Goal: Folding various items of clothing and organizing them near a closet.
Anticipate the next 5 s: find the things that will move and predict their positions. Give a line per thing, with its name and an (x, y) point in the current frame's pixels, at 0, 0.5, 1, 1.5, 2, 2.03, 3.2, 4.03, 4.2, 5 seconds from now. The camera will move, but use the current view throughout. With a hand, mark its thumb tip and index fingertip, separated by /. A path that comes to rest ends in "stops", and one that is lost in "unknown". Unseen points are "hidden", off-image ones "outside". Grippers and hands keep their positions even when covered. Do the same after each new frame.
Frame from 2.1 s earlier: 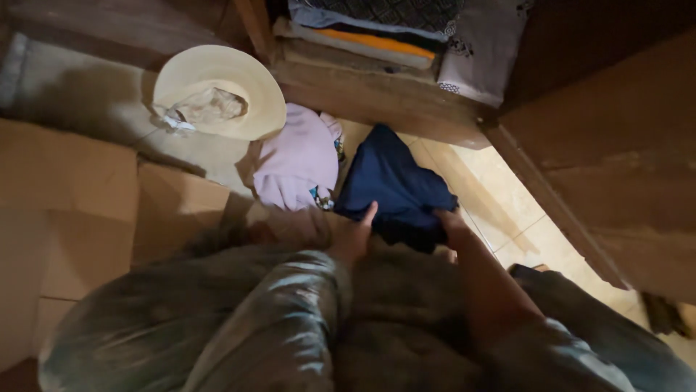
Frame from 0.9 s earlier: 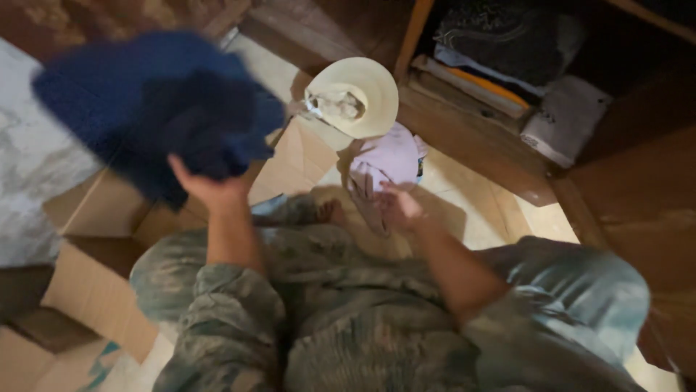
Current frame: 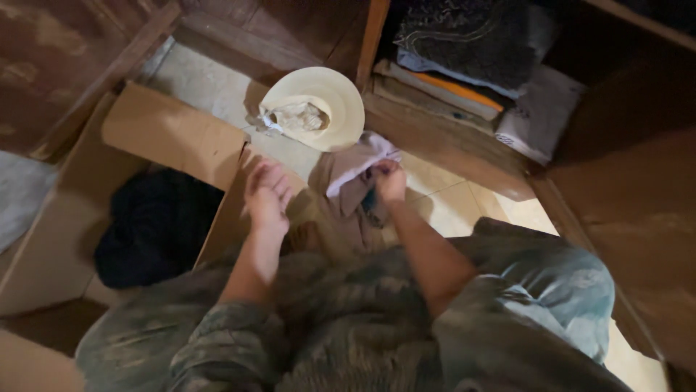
lilac floral top: (357, 185) (379, 193) (415, 196) (364, 167) (376, 149) (380, 148) (443, 152) (409, 156) (378, 179) (365, 159)
left hand: (270, 170)/(266, 164) (381, 159)/(376, 146) (397, 151)/(403, 127) (333, 111)/(339, 89) (352, 100)/(353, 78) (362, 103)/(361, 78) (366, 106)/(375, 100) (370, 108)/(392, 107) (364, 105)/(381, 100) (321, 92)/(351, 81)
right hand: (375, 169)/(377, 165) (391, 148)/(382, 146) (628, 236)/outside (450, 181)/(479, 119) (413, 182)/(404, 154) (421, 174)/(413, 150) (565, 131)/(564, 123) (502, 133)/(508, 115) (452, 162)/(460, 137) (381, 181)/(370, 177)

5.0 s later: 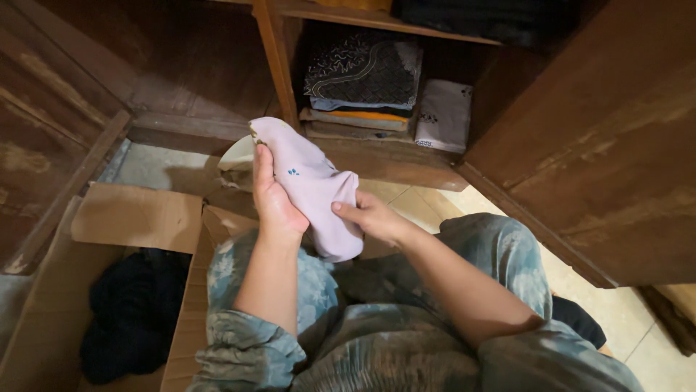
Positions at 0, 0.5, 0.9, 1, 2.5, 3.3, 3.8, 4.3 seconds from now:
lilac floral top: (315, 191) (342, 183) (381, 194) (382, 191) (306, 168) (286, 80) (188, 176) (284, 245)
left hand: (258, 147)/(280, 132) (261, 151)/(264, 150) (310, 163)/(312, 148) (333, 188)/(327, 150) (196, 107)/(170, 83) (269, 107)/(162, 69) outside (155, 251)/(136, 228)
right hand: (335, 205)/(327, 206) (397, 149)/(381, 142) (419, 145)/(399, 139) (420, 144)/(394, 140) (393, 149)/(377, 153) (285, 245)/(306, 185) (357, 178)/(348, 174) (362, 191)/(349, 192)

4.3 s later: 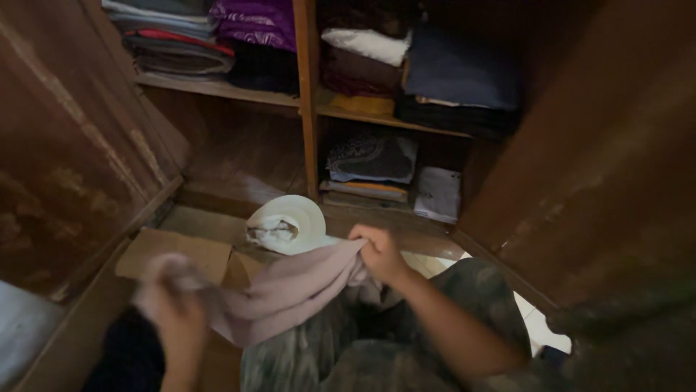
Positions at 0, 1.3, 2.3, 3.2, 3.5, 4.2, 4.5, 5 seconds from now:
lilac floral top: (291, 285) (314, 234) (294, 232) (299, 210) (300, 211) (345, 247) (347, 270) (356, 284)
left hand: (181, 282)/(172, 258) (299, 213)/(302, 196) (204, 175)/(209, 172) (127, 126)/(117, 121) (107, 130)/(102, 125) (321, 312)/(321, 304) (372, 307)/(363, 309) (349, 298)/(345, 302)
right hand: (364, 242)/(353, 243) (312, 268)/(320, 223) (352, 212)/(359, 181) (403, 161)/(403, 149) (406, 168)/(410, 148) (439, 192)/(436, 189) (435, 241)/(427, 234) (435, 237)/(425, 227)

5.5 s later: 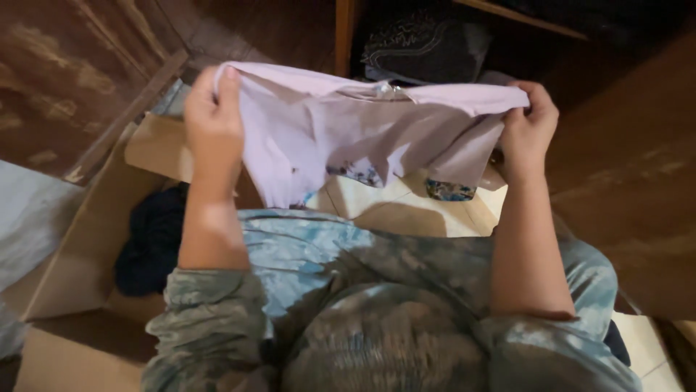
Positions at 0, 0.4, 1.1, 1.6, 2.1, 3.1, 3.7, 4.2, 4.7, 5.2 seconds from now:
lilac floral top: (364, 131) (366, 129) (371, 146) (377, 143) (359, 96) (382, 188) (404, 143) (387, 147) (422, 171) (464, 165)
left hand: (232, 73)/(243, 79) (221, 64)/(236, 86) (230, 71)/(232, 104) (239, 68)/(235, 98) (200, 1)/(191, 13) (376, 168)/(368, 152) (279, 110)/(283, 107) (239, 85)/(266, 88) (385, 210)/(374, 148) (379, 173)/(372, 154)
right hand: (514, 97)/(506, 90) (551, 89)/(541, 88) (541, 89)/(539, 98) (550, 85)/(544, 93) outside (395, 153)/(392, 153) (513, 101)/(502, 108) (485, 108)/(472, 113) (473, 115)/(458, 115) (630, 147)/(559, 159)

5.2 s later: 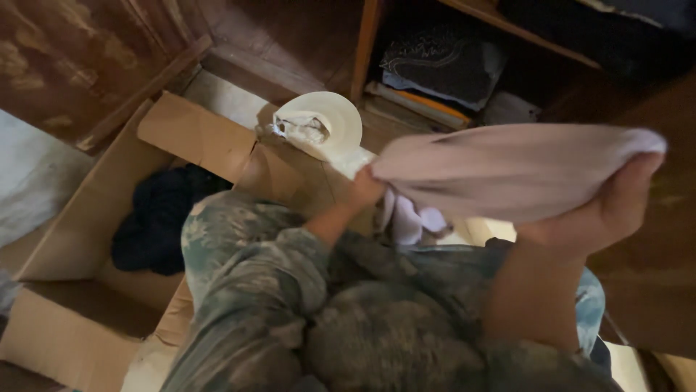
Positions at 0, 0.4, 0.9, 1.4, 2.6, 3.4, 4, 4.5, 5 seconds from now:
lilac floral top: (478, 174) (432, 177) (467, 176) (467, 176) (438, 186) (384, 139) (372, 152) (365, 156) (391, 167)
left hand: (388, 174)/(384, 155) (379, 163)/(390, 144) (416, 209)/(416, 188) (356, 177)/(351, 165) (250, 176)/(271, 181) (210, 55)/(215, 53) (214, 25)/(219, 33) (209, 38)/(211, 44) (195, 103)/(195, 99)
right hand: (651, 168)/(583, 173) (492, 119)/(485, 119) (545, 114)/(530, 108) (653, 106)/(632, 104) (651, 130)/(654, 123) (590, 136)/(580, 128) (580, 150)/(571, 142) (566, 153)/(578, 127) (678, 205)/(693, 189)

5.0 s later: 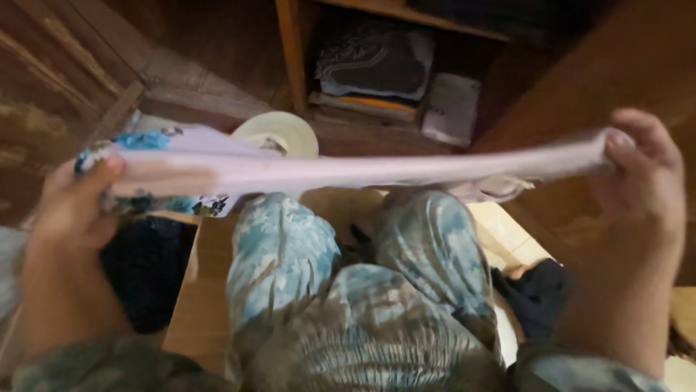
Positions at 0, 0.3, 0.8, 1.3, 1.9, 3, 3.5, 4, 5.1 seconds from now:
lilac floral top: (337, 172) (353, 220) (358, 244) (359, 257) (407, 251) (378, 244) (366, 250) (368, 251) (349, 277)
left hand: (121, 158)/(122, 154) (157, 243)/(158, 226) (144, 291)/(156, 290) (173, 237)/(168, 240) (438, 163)/(418, 181) (377, 188)/(398, 168) (243, 174)/(279, 179) (252, 213)/(235, 169) (231, 197)/(247, 212)
right hand: (610, 144)/(618, 126) (586, 225)/(579, 219) (593, 298)/(589, 299) (526, 286)/(517, 283) (496, 194)/(485, 192) (494, 272)/(511, 229) (506, 284)/(490, 259) (535, 282)/(523, 271) (457, 166)/(441, 180)

